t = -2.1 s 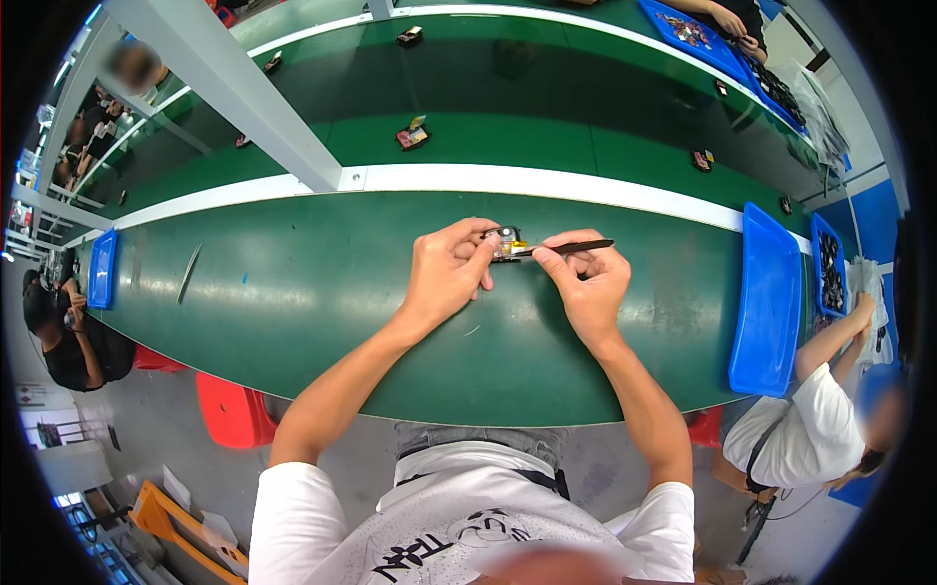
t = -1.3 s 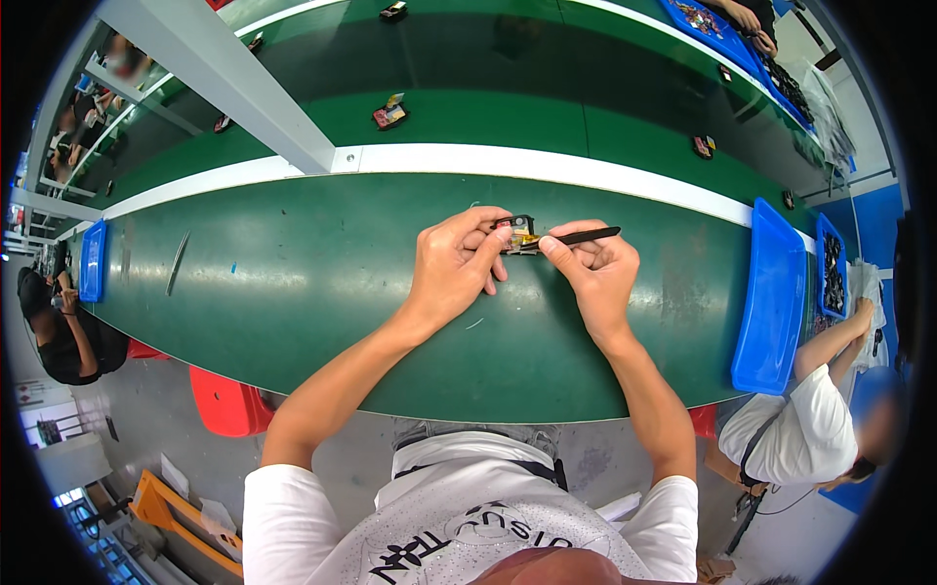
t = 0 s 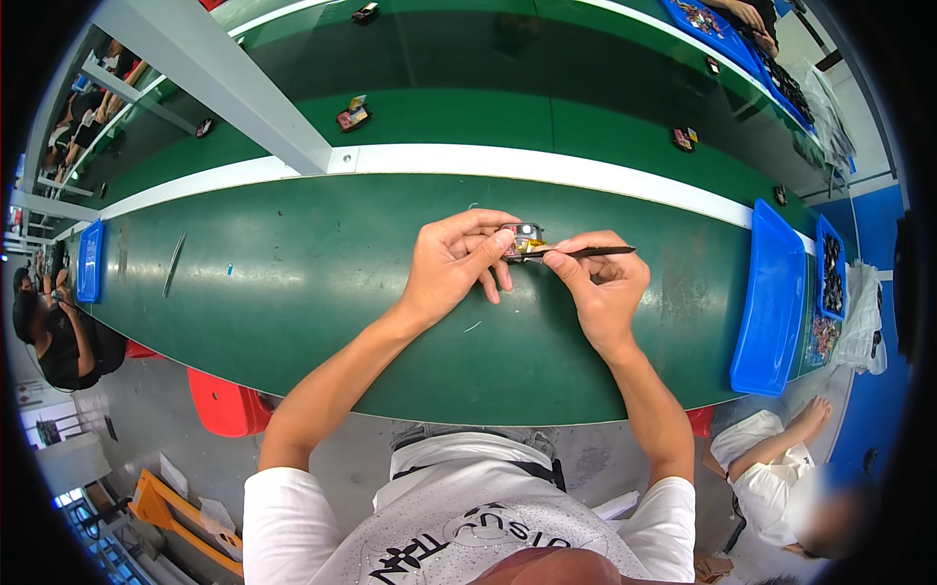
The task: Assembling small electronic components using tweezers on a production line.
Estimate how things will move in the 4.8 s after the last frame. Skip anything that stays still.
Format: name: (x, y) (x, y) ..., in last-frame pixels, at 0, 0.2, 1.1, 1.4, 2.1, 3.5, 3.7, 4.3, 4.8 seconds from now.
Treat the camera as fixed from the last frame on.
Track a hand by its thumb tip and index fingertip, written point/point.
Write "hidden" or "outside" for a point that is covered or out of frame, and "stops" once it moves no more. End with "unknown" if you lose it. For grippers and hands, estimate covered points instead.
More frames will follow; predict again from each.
black tweezers: (583, 253) (583, 260) (593, 257) (588, 266) (594, 268) (583, 281) (572, 271) (573, 240) (565, 246)
small black electronic module with battery: (523, 243) (524, 246) (536, 245) (538, 245) (546, 247) (550, 250) (552, 250) (486, 52) (432, 87)
small black electronic module with battery: (684, 139) (684, 139) (684, 139) (684, 139) (684, 139) (684, 139) (684, 139) (684, 139) (650, 127)
left hand: (506, 234)/(517, 223) (506, 235)/(519, 227) (518, 238)/(526, 226) (519, 235)/(526, 224) (524, 240)/(532, 222) (527, 247)/(530, 232) (525, 241)/(526, 230) (451, 57)/(442, 54) (575, 94)/(558, 97)
right hand: (550, 253)/(559, 245) (547, 257)/(557, 251) (556, 257)/(567, 249) (553, 263)/(565, 254) (559, 264)/(570, 260) (552, 272)/(558, 274) (550, 269)/(555, 267) (552, 241)/(562, 236) (547, 245)/(558, 238)

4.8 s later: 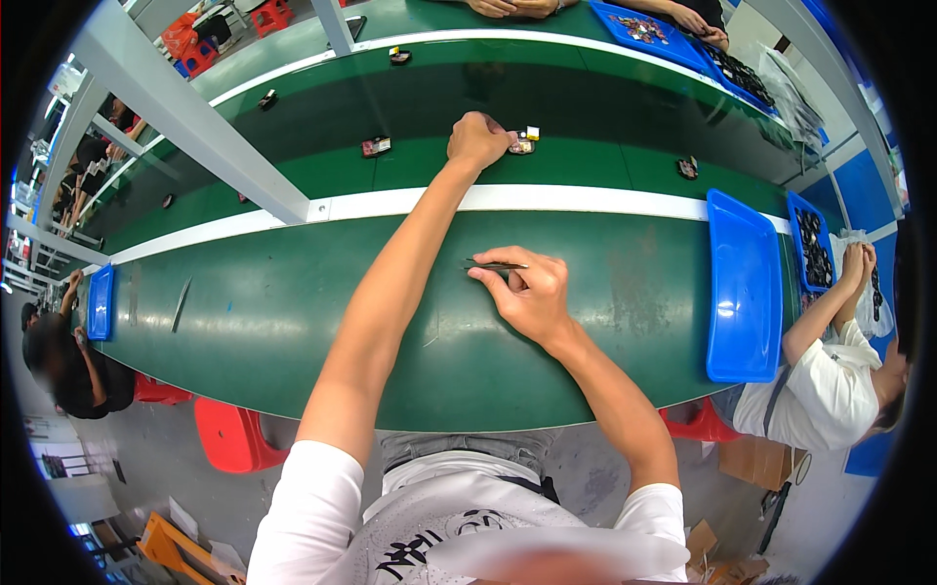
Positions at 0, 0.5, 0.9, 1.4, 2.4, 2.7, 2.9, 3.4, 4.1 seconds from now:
black tweezers: (495, 266) (515, 250) (513, 259) (515, 261) (516, 257) (515, 259) (519, 260) (518, 262) (516, 278)
small black electronic module with battery: (518, 143) (436, 243) (423, 253) (433, 255) (447, 253) (445, 255) (439, 254) stops
left hand: (509, 133)/(495, 138) (439, 241)/(440, 234) (446, 257)/(448, 246) (453, 266)/(454, 251) stops
right hand: (479, 268)/(486, 260) (493, 256)/(502, 248) (491, 264)/(499, 256) (490, 268)/(498, 259) (493, 266)/(497, 259) (494, 266)/(498, 259) (496, 267)/(501, 258) (493, 270)/(500, 259) (486, 282)/(493, 278)

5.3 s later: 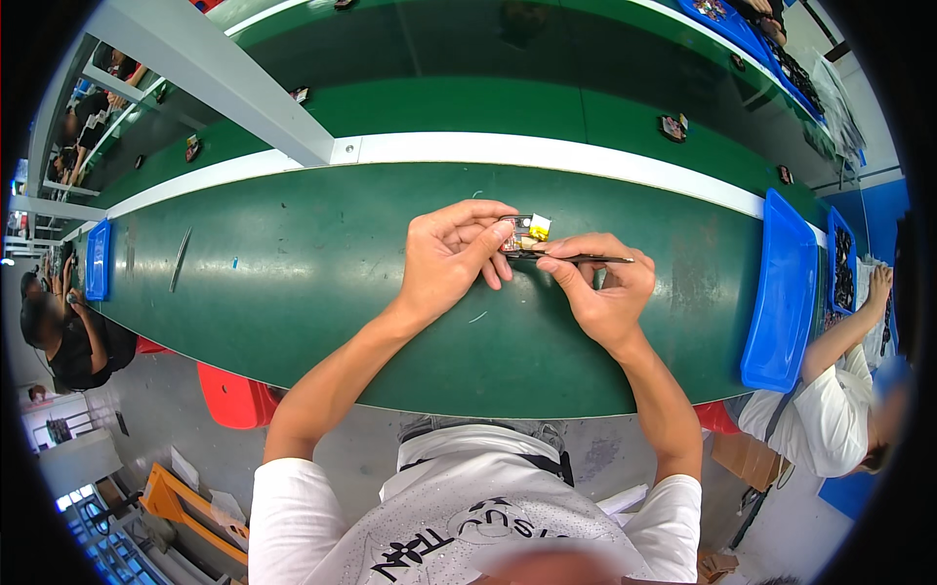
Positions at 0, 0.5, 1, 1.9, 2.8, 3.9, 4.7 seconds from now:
black tweezers: (580, 259) (571, 274) (564, 277) (551, 272) (549, 250) (568, 241) (581, 240)
small black electronic module with battery: (523, 237) (520, 240) (515, 240) (516, 242) (397, 86) stops
small black electronic module with battery: (672, 127) (672, 127) (672, 127) (672, 127) (672, 127) (485, 235) (509, 238)
left hand: (505, 226)/(517, 214) (512, 233)/(516, 218) (512, 234)/(511, 222) (509, 236)/(506, 228) (561, 85)/(553, 81) (502, 211)/(494, 210) (504, 227)/(497, 217)
right hand: (542, 258)/(556, 250) (540, 265)/(543, 267) (536, 267)/(538, 270) (527, 267)/(532, 267) (528, 250)/(540, 248) (543, 243)/(553, 236) (555, 239)/(565, 233)

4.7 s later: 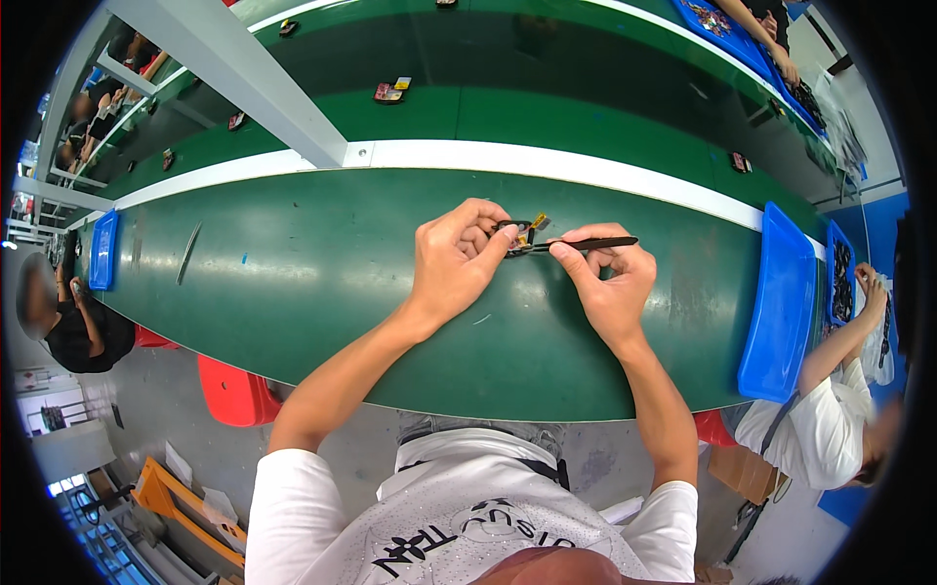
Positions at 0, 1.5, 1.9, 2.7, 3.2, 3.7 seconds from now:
black tweezers: (583, 244) (588, 254) (590, 260) (587, 262) stops
small black electronic module with battery: (517, 237) (536, 238) (532, 236) (529, 236) stops
left hand: (509, 230)/(503, 220) (517, 230)/(523, 223) (517, 229)/(523, 219) (515, 227)/(519, 221) stops
right hand: (558, 243)/(568, 238) (558, 251)/(567, 247) (556, 254)/(565, 250) stops

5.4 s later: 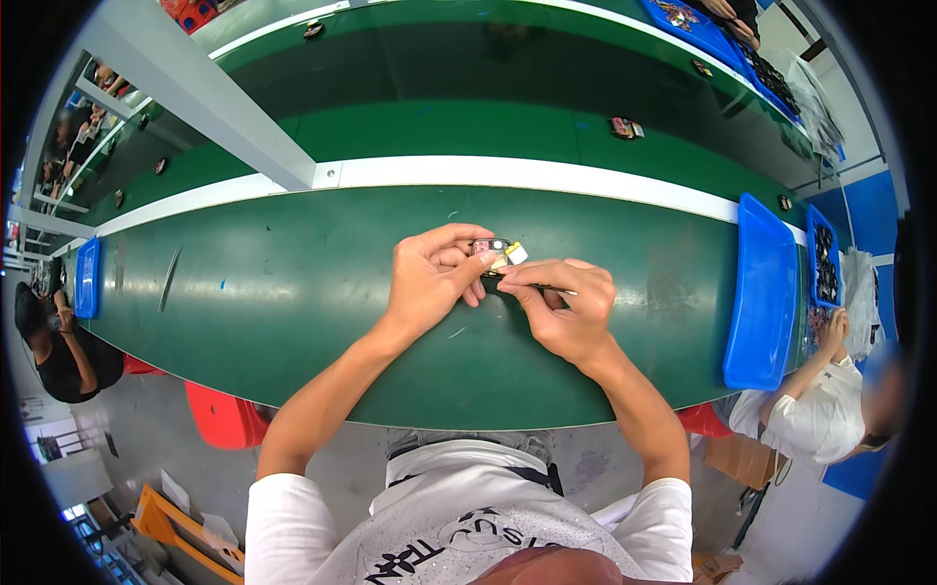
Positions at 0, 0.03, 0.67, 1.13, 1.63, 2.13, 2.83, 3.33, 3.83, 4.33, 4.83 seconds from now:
black tweezers: (539, 285) (538, 285) (535, 265) (516, 260) (514, 270) (514, 271) (516, 274) (544, 255) (555, 256) stops
small black electronic module with battery: (493, 256) (492, 255) (463, 226) (383, 106) (351, 116) stops
small black electronic module with battery: (627, 129) (627, 129) (627, 129) (627, 129) (627, 129) (603, 121) (548, 156) (492, 232) (493, 248) (502, 252) (501, 254)
left hand: (488, 254)/(494, 238) (487, 254)/(493, 239) (467, 225)/(470, 211) (381, 87)/(362, 77) (557, 105)/(548, 106) (565, 108)/(544, 108) (482, 137)/(479, 140) (460, 218)/(462, 213) (480, 245)/(481, 231) (487, 251)/(491, 236) (486, 249)/(492, 239)
right hand: (512, 279)/(515, 282) (511, 279)/(514, 283) (508, 267)/(520, 261) (499, 264)/(512, 261) (494, 270)/(507, 267) (494, 270)/(507, 266) (496, 276)/(508, 269) (516, 264)/(526, 260) (529, 261)/(539, 251) stops

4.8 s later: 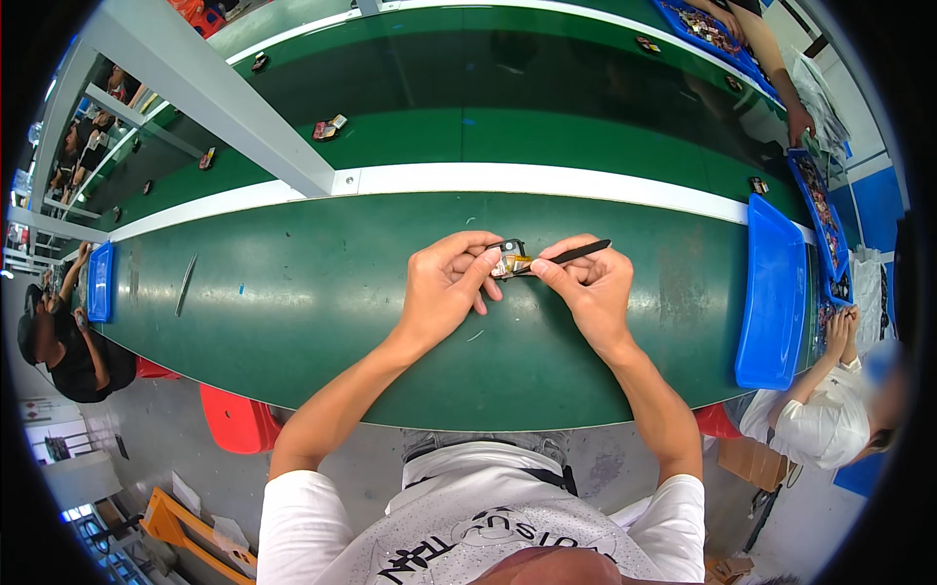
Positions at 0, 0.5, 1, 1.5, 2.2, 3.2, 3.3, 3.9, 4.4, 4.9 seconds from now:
black tweezers: (567, 256) (564, 273) (562, 276) (564, 280) (560, 280) (552, 266) (558, 271) (550, 283) (557, 289) (551, 297)
small black electronic module with battery: (509, 259) (508, 262) (505, 262) (506, 264) (503, 266) (532, 262) (518, 260) (501, 263) stops
right hand: (537, 262)/(544, 255) (534, 273)/(542, 266) (531, 273)/(540, 269) (530, 277)/(540, 272) (530, 280)/(539, 273) (526, 272)/(538, 278) (528, 276)/(537, 270) (522, 286)/(530, 276) (524, 290)/(530, 284) (524, 292)/(527, 293)

